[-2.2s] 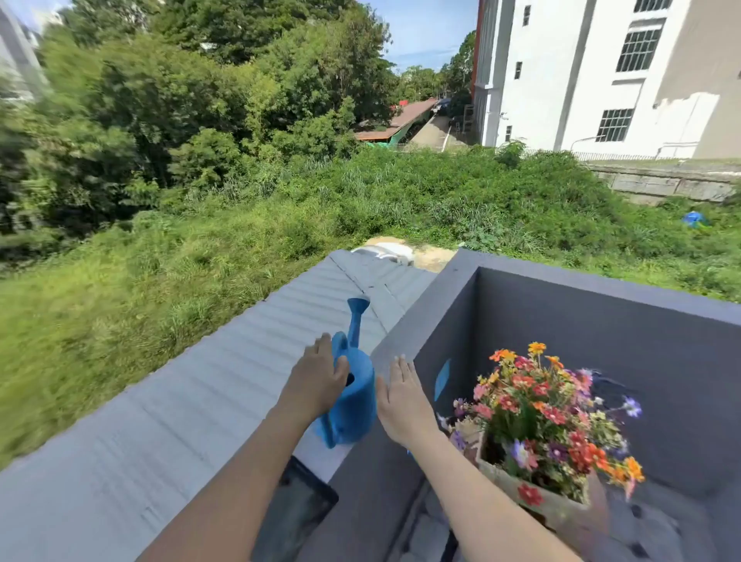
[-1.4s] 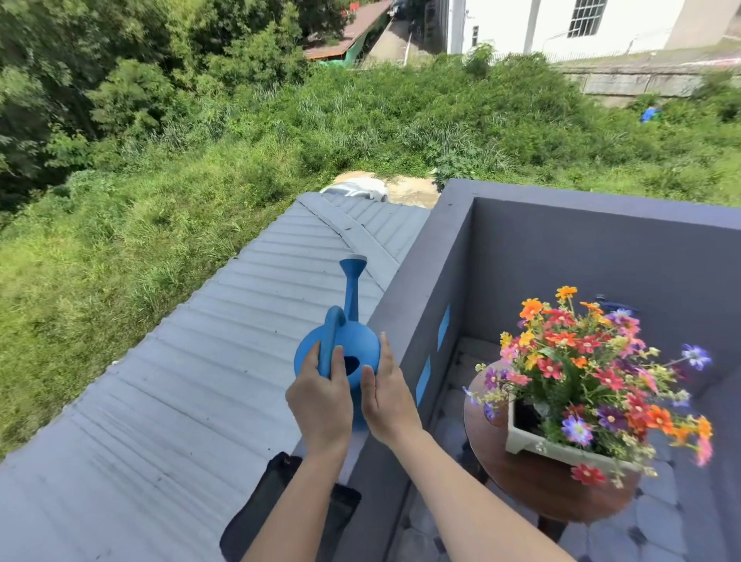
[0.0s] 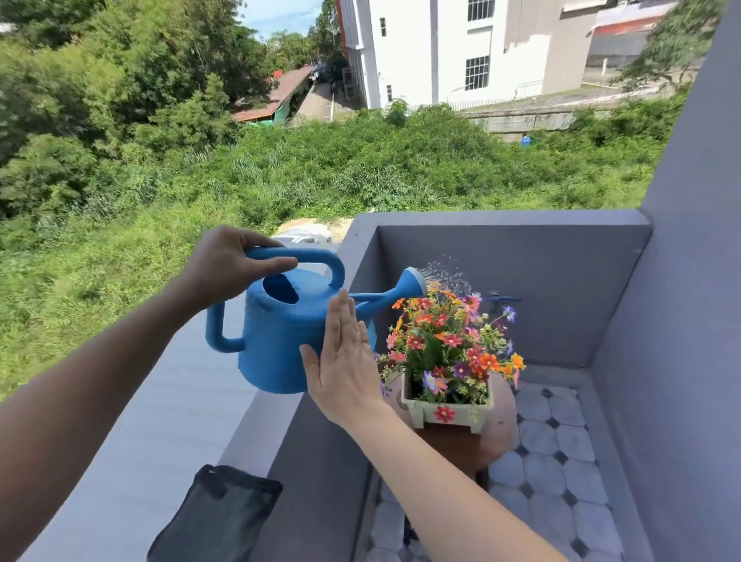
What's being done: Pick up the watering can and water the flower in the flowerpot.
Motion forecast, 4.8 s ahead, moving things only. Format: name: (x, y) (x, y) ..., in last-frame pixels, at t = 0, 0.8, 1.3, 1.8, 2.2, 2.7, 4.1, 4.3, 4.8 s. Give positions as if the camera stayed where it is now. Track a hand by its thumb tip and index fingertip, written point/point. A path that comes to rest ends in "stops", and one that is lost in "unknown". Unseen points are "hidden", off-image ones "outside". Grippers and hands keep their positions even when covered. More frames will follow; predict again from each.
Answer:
blue plastic watering can: (292, 328) (222, 335) (261, 344) (212, 333) (232, 338) (207, 320) (229, 306) (246, 296) (212, 317)
left hand: (295, 262)/(285, 253) (254, 265)/(253, 248) (302, 262)/(303, 244) (268, 256)/(270, 239) (290, 263)/(290, 249) (266, 248)/(264, 235) (302, 231)/(296, 222) (314, 219)/(307, 213) (287, 240)/(283, 230)
right hand: (305, 340)/(328, 292) (237, 370)/(272, 303) (275, 378)/(311, 313) (234, 376)/(280, 305) (249, 386)/(297, 314) (232, 359)/(277, 296) (256, 339)/(306, 275) (266, 330)/(319, 267) (227, 359)/(286, 286)

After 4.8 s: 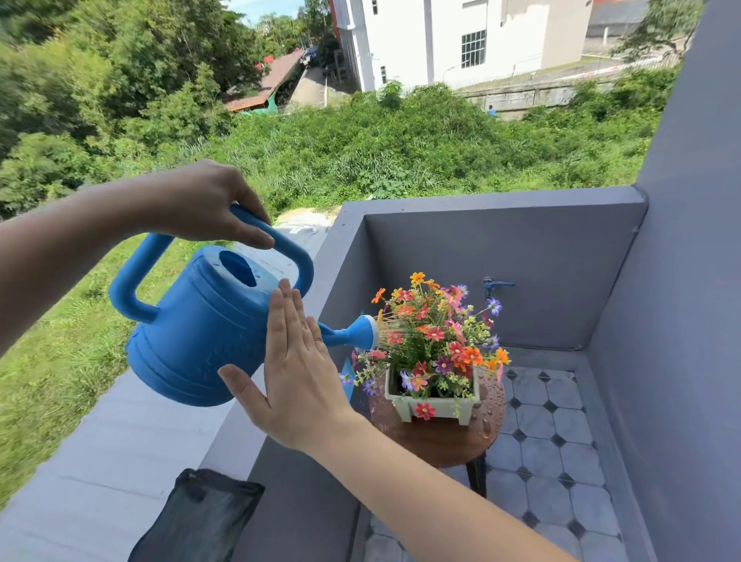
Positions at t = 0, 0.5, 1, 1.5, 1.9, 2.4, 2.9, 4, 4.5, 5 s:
blue plastic watering can: (208, 322) (248, 326) (219, 337) (253, 316) (227, 337) (246, 313) (221, 345) (262, 364) (308, 356) (278, 336)
left hand: (277, 244)/(273, 234) (311, 245)/(308, 235) (297, 258)/(292, 246) (313, 232)/(302, 222) (305, 255)/(296, 245) (309, 219)/(297, 211) (308, 261)/(297, 249) (293, 276)/(287, 271) (296, 299)/(295, 290) (243, 290)/(246, 285)
right hand: (225, 361)/(278, 288) (251, 363)/(317, 290) (225, 381)/(282, 297) (256, 344)/(317, 272) (239, 373)/(297, 293) (252, 339)/(303, 261) (235, 380)/(288, 297) (252, 389)/(296, 309) (294, 366)/(323, 309) (274, 310)/(307, 280)

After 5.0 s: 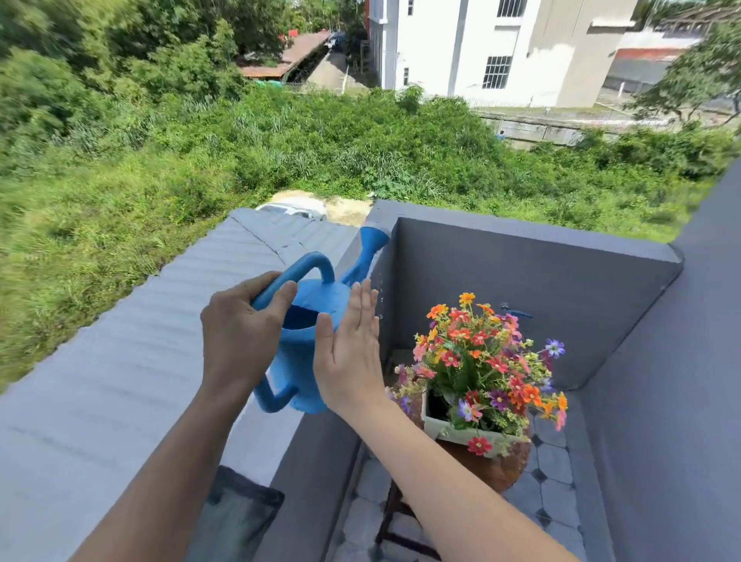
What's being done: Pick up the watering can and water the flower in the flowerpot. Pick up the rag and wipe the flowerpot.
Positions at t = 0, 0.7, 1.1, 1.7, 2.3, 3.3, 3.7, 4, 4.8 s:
blue plastic watering can: (306, 336) (302, 342) (304, 346) (297, 363) stops
dark grey rag: (235, 516) (235, 516) (235, 516) (235, 516) (228, 533) (400, 428) (421, 428) (422, 409) (436, 400)
white square flowerpot with colorful flowers: (475, 403) (475, 403) (475, 403) (475, 403) (475, 403) (475, 403) (479, 418) (482, 405) (487, 381)
left hand: (291, 280)/(298, 275) (288, 327)/(276, 319) (293, 332)/(284, 328) (208, 443)/(197, 439) (225, 485)/(204, 504) (405, 420)/(397, 408) (428, 415)/(421, 401) (428, 392)/(419, 380) (421, 414)/(430, 385)
right hand: (320, 310)/(357, 280) (317, 339)/(331, 315) (321, 344)/(339, 319) (285, 463)/(321, 426) (252, 500)/(275, 508) (483, 449)/(512, 437) (478, 431)/(506, 416) (481, 418)/(506, 395) (495, 400)/(501, 386)

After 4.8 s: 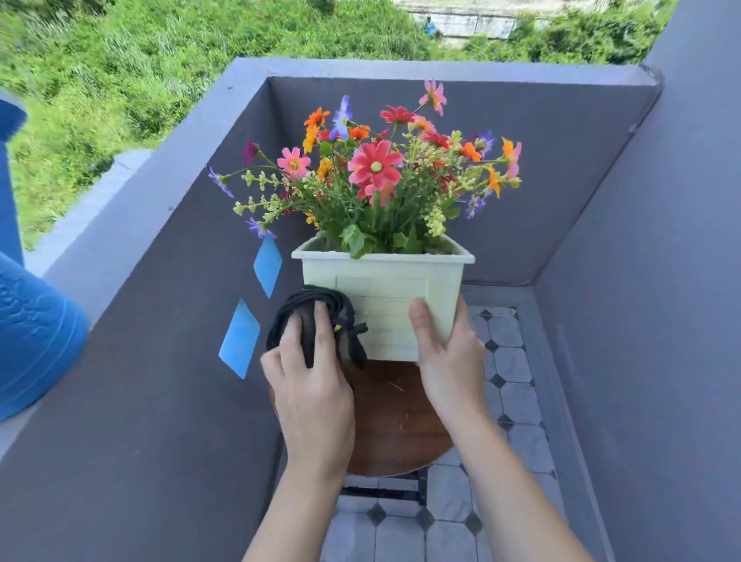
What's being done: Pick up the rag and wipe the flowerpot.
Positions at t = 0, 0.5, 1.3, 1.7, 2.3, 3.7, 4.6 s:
dark grey rag: (316, 322) (306, 328) (314, 259) (332, 253) (412, 240) (313, 310) (291, 332)
white square flowerpot with colorful flowers: (382, 262) (371, 260) (373, 255) (373, 253) (369, 252) (370, 270) (372, 284)
left hand: (308, 349)/(313, 301) (290, 358)/(319, 314) (288, 275)/(337, 259) (309, 272)/(315, 250) (386, 257)/(421, 247) (323, 336)/(318, 283) (295, 308)/(291, 270)
right hand: (417, 301)/(430, 280) (412, 304)/(423, 277) (410, 304)/(420, 268) (407, 306)/(421, 269) (404, 303)/(420, 265) (409, 316)/(418, 284) (413, 319)/(424, 309)

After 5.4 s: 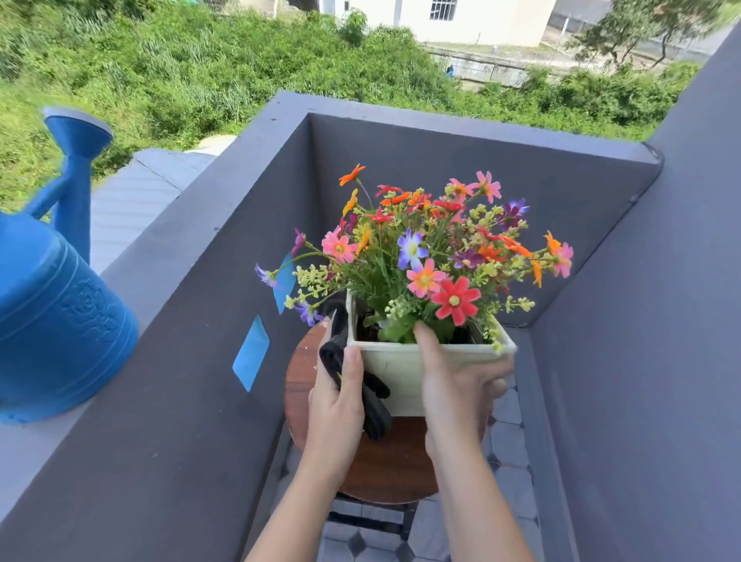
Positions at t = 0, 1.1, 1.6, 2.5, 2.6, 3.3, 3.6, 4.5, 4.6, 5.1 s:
dark grey rag: (351, 371) (356, 330) (334, 308) (359, 346) (356, 362) (401, 393) (410, 349) (364, 332) (368, 338) (400, 355)
white square flowerpot with colorful flowers: (423, 324) (431, 326) (411, 318) (422, 311) (423, 313) (423, 300) (422, 299) (420, 297) (424, 301) (437, 310)
left hand: (355, 345)/(354, 324) (347, 293)/(343, 281) (346, 285)/(333, 273) (371, 373)/(369, 334) (358, 387)/(367, 347) (406, 413)/(437, 401) (413, 364)/(444, 340) (399, 331)/(364, 296) (405, 344)/(366, 301) (424, 368)/(373, 321)
right hand: (423, 324)/(494, 339) (481, 314)/(478, 321) (466, 310)/(453, 318) (474, 307)/(461, 318) (475, 309)/(463, 322) (477, 301)/(475, 317) (476, 299)/(472, 316) (472, 278)/(474, 297) (472, 275)/(480, 296) (440, 297)/(525, 308)

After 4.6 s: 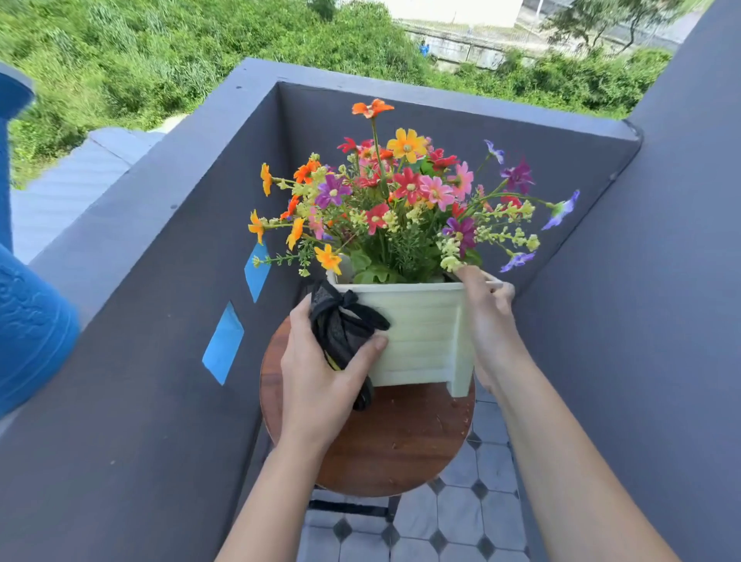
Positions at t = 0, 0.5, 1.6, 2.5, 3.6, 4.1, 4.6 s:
dark grey rag: (342, 330) (378, 347) (335, 316) (312, 324) (350, 319) (375, 338) (379, 359)
white square flowerpot with colorful flowers: (403, 287) (418, 298) (411, 297) (415, 293) (419, 300) (418, 290) (422, 291)
left hand: (383, 335)/(339, 289) (404, 361)/(348, 312) (333, 313)/(300, 289) (308, 315)/(296, 277) (377, 310)/(335, 276) (390, 360)/(379, 314) (391, 377)/(374, 328)
right hand: (455, 258)/(463, 281) (420, 283)/(509, 293) (465, 286)/(476, 287) (475, 296)/(462, 302) (484, 297)/(463, 298) (469, 284)/(475, 281) (478, 286)/(467, 277)

